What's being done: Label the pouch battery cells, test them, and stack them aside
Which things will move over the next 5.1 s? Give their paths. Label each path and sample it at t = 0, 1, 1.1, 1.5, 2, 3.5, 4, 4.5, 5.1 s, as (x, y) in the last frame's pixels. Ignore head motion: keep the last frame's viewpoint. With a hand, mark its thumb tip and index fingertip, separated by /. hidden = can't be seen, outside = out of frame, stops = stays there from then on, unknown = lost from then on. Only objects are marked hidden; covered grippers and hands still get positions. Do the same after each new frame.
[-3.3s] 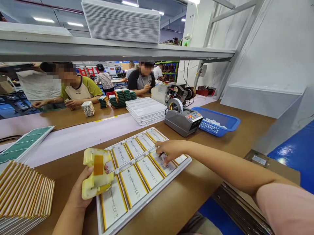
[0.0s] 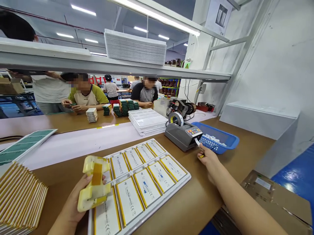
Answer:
yellow plastic test jig: (95, 182) (98, 182) (98, 181) (98, 180) (95, 183) (91, 180) (103, 183) stops
small black tweezers: (202, 156) hidden hidden hidden (208, 142) (175, 154) (173, 156) (173, 155) (173, 158)
adhesive tape strip: (198, 142) (130, 200) stops
adhesive tape strip: hidden hidden hidden (199, 134) (196, 138) (107, 219) stops
left hand: (96, 176)/(99, 171) (98, 176)/(101, 172) (99, 175)/(102, 170) (98, 174)/(102, 170) (97, 177)/(100, 172) (87, 177)/(98, 172) (102, 177)/(111, 175) (105, 177)/(113, 175) (106, 177)/(113, 176)
right hand: (201, 139)/(202, 146) (150, 152)/(146, 155) (186, 132)/(182, 133) (201, 132)/(200, 131) (195, 137)/(198, 141) (170, 156)/(169, 156) (169, 163)/(171, 162) (172, 163)/(173, 163) (174, 167)/(174, 162)

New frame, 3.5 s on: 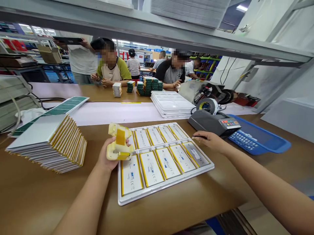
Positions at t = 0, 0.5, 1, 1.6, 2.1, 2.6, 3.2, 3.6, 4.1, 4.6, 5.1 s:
yellow plastic test jig: (119, 142) (129, 146) stops
small black tweezers: (200, 137) (196, 140) (196, 139) (195, 141) (196, 141) (182, 142) (183, 143) (182, 142) (187, 146) (168, 149) (168, 146)
left hand: (117, 138)/(125, 137) (129, 141)/(136, 142) stops
right hand: (195, 138)/(192, 139) (191, 144)/(192, 144) (193, 146)/(194, 146) (195, 150)/(195, 145) (194, 150)/(194, 147) (181, 149)/(182, 147) (183, 153)/(183, 150) (181, 151)/(182, 149) (187, 157)/(187, 154) (167, 158)/(168, 156) (166, 155)/(166, 153)

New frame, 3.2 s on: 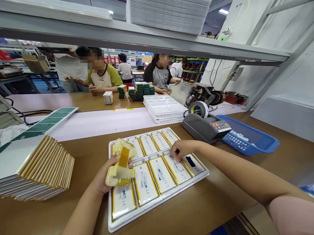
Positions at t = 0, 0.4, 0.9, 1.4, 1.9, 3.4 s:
small black tweezers: (177, 152) (176, 151) (181, 156) (162, 160) (162, 157) (147, 168)
left hand: (122, 157)/(127, 157) (121, 158)/(127, 157) (122, 158)/(127, 157) (121, 158)/(127, 157) (121, 158)/(127, 157) (114, 157)/(123, 157)
right hand: (177, 163)/(177, 160) (176, 161)/(177, 159) (181, 169)/(181, 165) (161, 171)/(162, 168) (160, 168)/(161, 165) (146, 183)/(148, 178)

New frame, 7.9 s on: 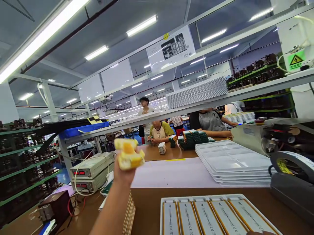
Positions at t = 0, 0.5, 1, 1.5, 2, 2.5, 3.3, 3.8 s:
yellow plastic test jig: (129, 153) (153, 185) (179, 218) (181, 216) (181, 219) (178, 231) (166, 220) (166, 225)
white pouch battery cell: hidden hidden outside outside outside (177, 216) (161, 213) (158, 220)

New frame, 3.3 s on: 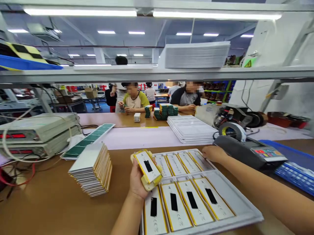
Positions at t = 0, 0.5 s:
white pouch battery cell: (148, 166) (145, 172)

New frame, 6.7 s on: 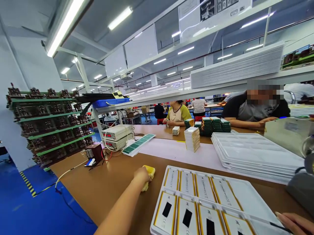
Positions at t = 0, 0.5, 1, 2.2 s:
yellow plastic test jig: (148, 176) (167, 177) (173, 178) (174, 178)
white pouch battery cell: (238, 228) (238, 228) (238, 228) (234, 209)
adhesive tape strip: (244, 234) (244, 234) (244, 234) (230, 207)
left hand: (151, 181)/(147, 173) (164, 169)/(167, 170) (166, 163)/(178, 170) (167, 164)/(178, 167)

